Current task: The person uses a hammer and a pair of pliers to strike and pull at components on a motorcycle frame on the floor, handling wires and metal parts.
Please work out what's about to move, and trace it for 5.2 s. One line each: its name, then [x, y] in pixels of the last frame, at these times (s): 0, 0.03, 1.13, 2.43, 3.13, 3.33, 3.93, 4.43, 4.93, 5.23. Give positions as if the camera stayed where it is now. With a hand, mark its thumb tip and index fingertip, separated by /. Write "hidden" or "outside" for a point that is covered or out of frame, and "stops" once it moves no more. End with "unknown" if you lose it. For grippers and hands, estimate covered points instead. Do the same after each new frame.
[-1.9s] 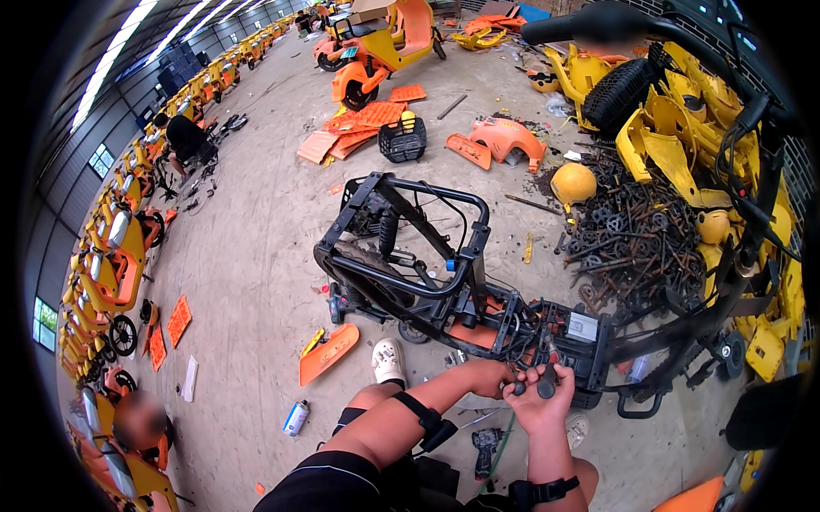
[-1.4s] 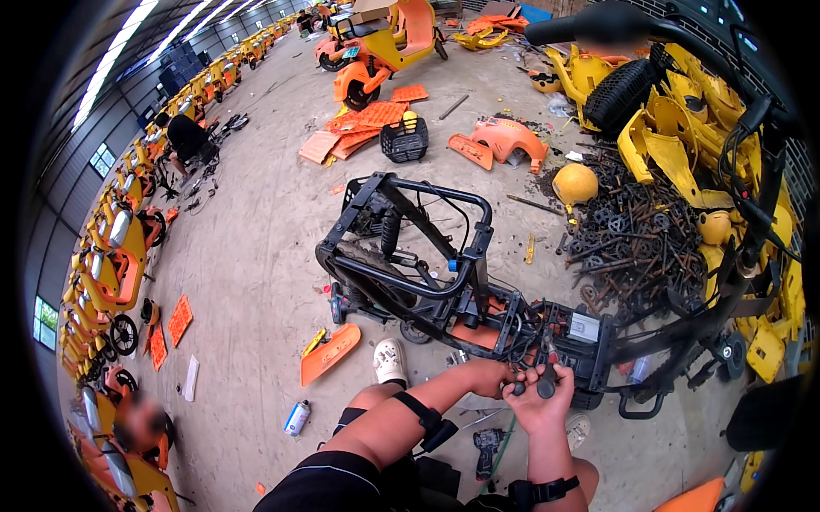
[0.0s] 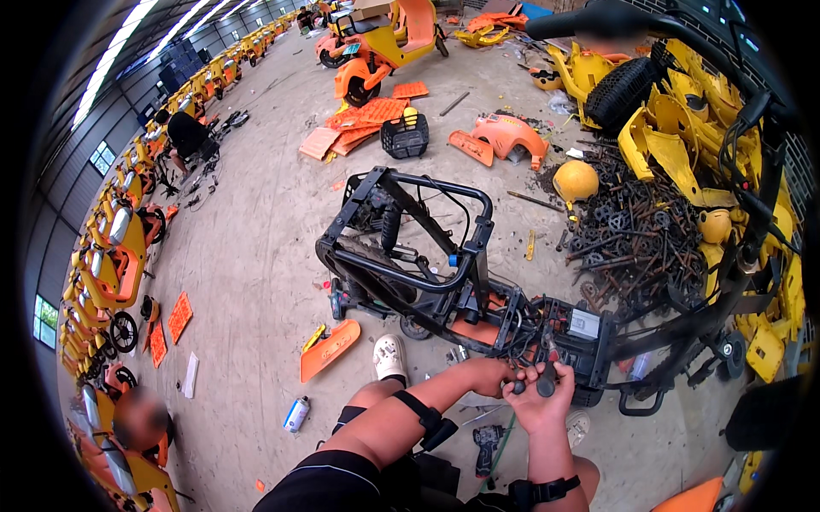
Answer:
claw hammer with red and black handle: [550, 366] [550, 366] [560, 378] [559, 372] [555, 376] [556, 378] [554, 378] [554, 368] [566, 361] [569, 364]
long screwdriver with black handle: [518, 385] [518, 385] [479, 333] [490, 311] [511, 320] [514, 327] [514, 329] [516, 336] [521, 322] [488, 264]
left hand: [501, 393]/[507, 384] [501, 393]/[508, 384] [498, 341]/[500, 325] [510, 310]/[508, 299] [523, 319]/[517, 306] [525, 323]/[519, 310] [514, 331]/[518, 311] [525, 329]/[525, 314] [537, 333]/[525, 318] [505, 268]/[489, 265]
right hand: [559, 363]/[544, 373] [559, 363]/[544, 373] [567, 367]/[557, 372] [564, 361]/[555, 369] [566, 364]/[555, 373] [567, 366]/[557, 375] [563, 367]/[552, 375] [563, 357]/[556, 361] [576, 351]/[564, 360] [581, 351]/[567, 358]

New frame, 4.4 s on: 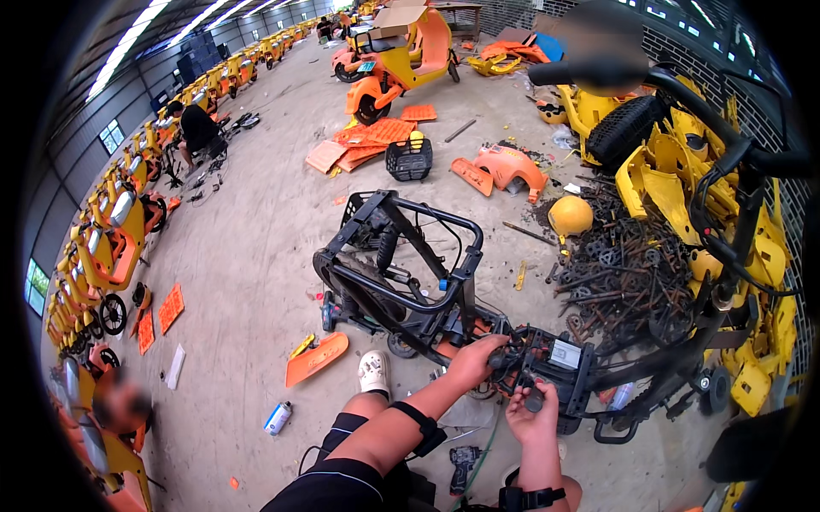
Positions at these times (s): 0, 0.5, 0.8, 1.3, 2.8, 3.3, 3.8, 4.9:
claw hammer with red and black handle: [532, 393] [543, 387] [546, 390] [569, 398] [516, 382] [522, 391] [536, 390] [530, 384]
long screwdriver with black handle: [497, 360] [502, 346] [474, 291] [444, 254] [456, 266] [450, 266] stops
left hand: [506, 354]/[507, 340] [516, 357]/[506, 343] [489, 295]/[475, 291] [458, 253]/[443, 261] [470, 269]/[453, 274] [470, 269]/[448, 277] stops
right hand: [541, 383]/[534, 386] [554, 378]/[542, 386] [559, 379]/[545, 384] [586, 387]/[571, 393] [524, 369]/[512, 379] [532, 373]/[525, 382] [545, 374]/[535, 381] [541, 372]/[527, 383]

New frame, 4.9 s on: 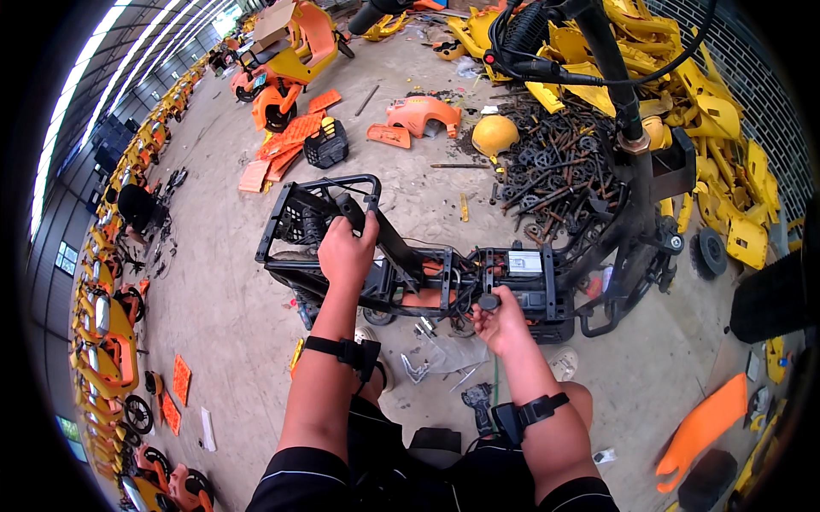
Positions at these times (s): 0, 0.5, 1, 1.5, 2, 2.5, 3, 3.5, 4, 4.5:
claw hammer with red and black handle: [488, 302] [488, 302] [481, 309] [481, 309] [481, 309] [485, 309] [484, 311] [496, 307] [479, 286] [469, 280]
long screwdriver with black handle: [355, 218] [353, 218] [354, 216] [351, 217] [330, 216] [319, 222] [312, 224] [333, 283] [352, 261] [352, 266]
left hand: [371, 214]/[356, 233] [371, 215]/[356, 233] [370, 215]/[356, 233] [370, 214]/[358, 225] [339, 205]/[343, 207] [306, 207]/[316, 205] [297, 210]/[301, 207] [354, 271]/[352, 268] [365, 258]/[352, 260] [362, 260]/[353, 263]
right hand: [494, 286]/[485, 302] [493, 287]/[483, 302] [489, 288]/[484, 302] [488, 288]/[485, 304] [489, 289]/[483, 304] [493, 290]/[486, 302] [490, 292]/[482, 302] [488, 321]/[488, 322] [472, 300]/[474, 313] [467, 292]/[483, 297]

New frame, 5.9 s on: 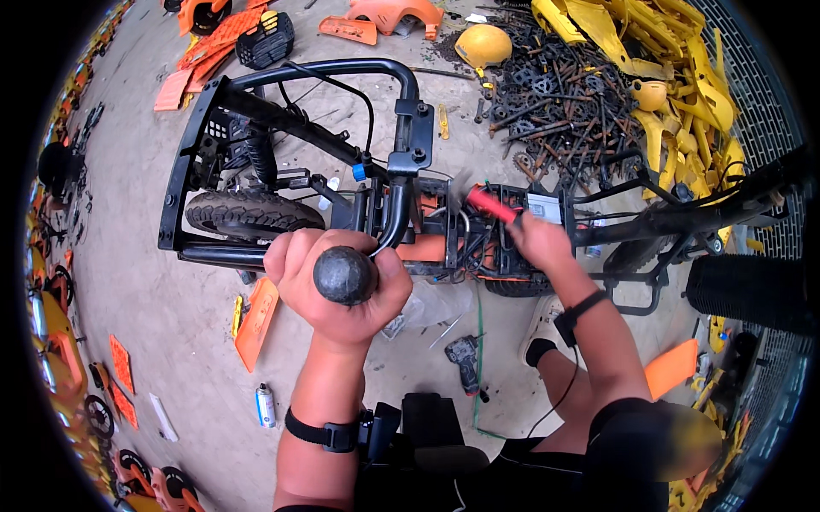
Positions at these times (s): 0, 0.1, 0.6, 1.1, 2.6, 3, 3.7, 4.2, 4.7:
claw hammer with red and black handle: [502, 212] [523, 196] [493, 220] [490, 263] [484, 224] [512, 225] [484, 226] [488, 251] [493, 217]
long screwdriver with black handle: [346, 275] [345, 283] [334, 295] [332, 300] [341, 304] [333, 293] [347, 292] stops
right hand: [513, 229]/[531, 228] [522, 214]/[541, 219] [500, 240]/[517, 235] [496, 255]/[512, 246] [493, 235]/[513, 241] [512, 232]/[502, 250] [487, 238]/[505, 243] [490, 252]/[506, 249] [488, 241]/[503, 239]

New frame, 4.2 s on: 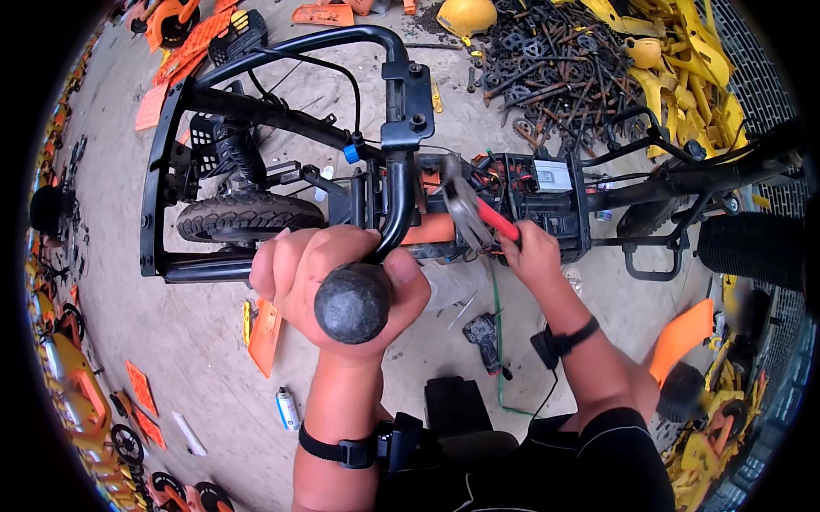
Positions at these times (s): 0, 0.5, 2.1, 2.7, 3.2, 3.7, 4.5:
claw hammer with red and black handle: [501, 225] [504, 188] [503, 169] [529, 137] [541, 182] [533, 197] [540, 179]
long screwdriver with black handle: [354, 302] [351, 296] [257, 291] hidden hidden hidden [259, 288]
left hand: [405, 242]/[372, 244] [391, 238]/[369, 237] [253, 251]/[248, 250] [248, 244]/[246, 244] [253, 246]/[253, 249] [272, 246]/[272, 248] [257, 250]/[257, 253]
right hand: [503, 227]/[520, 222] [501, 215]/[516, 212] [505, 185]/[530, 184] [519, 156]/[533, 161] [525, 201]/[538, 203] [519, 208]/[530, 204] [530, 197]/[542, 204]

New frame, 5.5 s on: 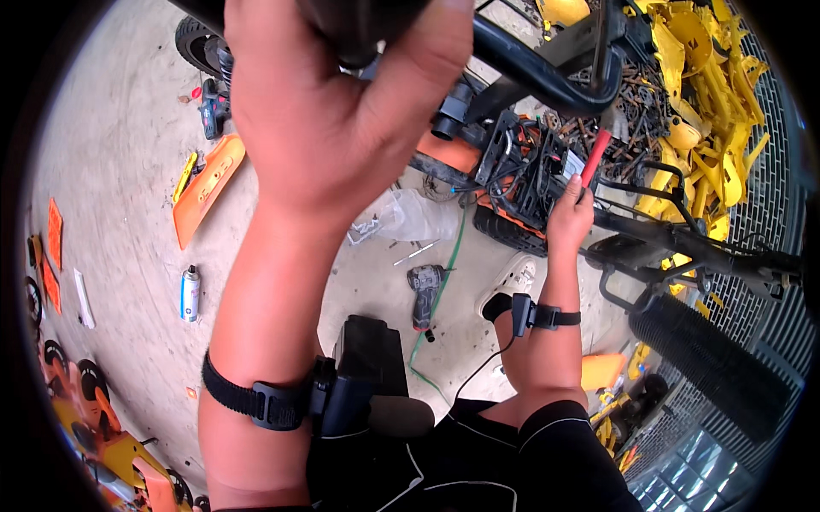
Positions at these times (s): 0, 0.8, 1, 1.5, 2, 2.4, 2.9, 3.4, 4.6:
claw hammer with red and black handle: [591, 169] [543, 177] [592, 160] [613, 254] [593, 263] [578, 243] [585, 228] [585, 213] [575, 204]
long screwdriver with black handle: [359, 26] [346, 11] [366, 4] [305, 8] [583, 235] [540, 181] [522, 215] [502, 233] [496, 247]
left hand: outside outside [424, 3]/outside outside [610, 254]/[575, 206] [558, 196]/[542, 192] [536, 244]/[509, 221] [515, 256]/[490, 231] [507, 261]/[491, 241]
right hand: [574, 175]/[569, 190] [529, 180]/[536, 187] [577, 169]/[574, 190] [605, 256]/[595, 273] [602, 242]/[586, 254] [580, 232]/[558, 237] [583, 222]/[564, 222] [578, 208]/[568, 209] [543, 226]/[549, 211]

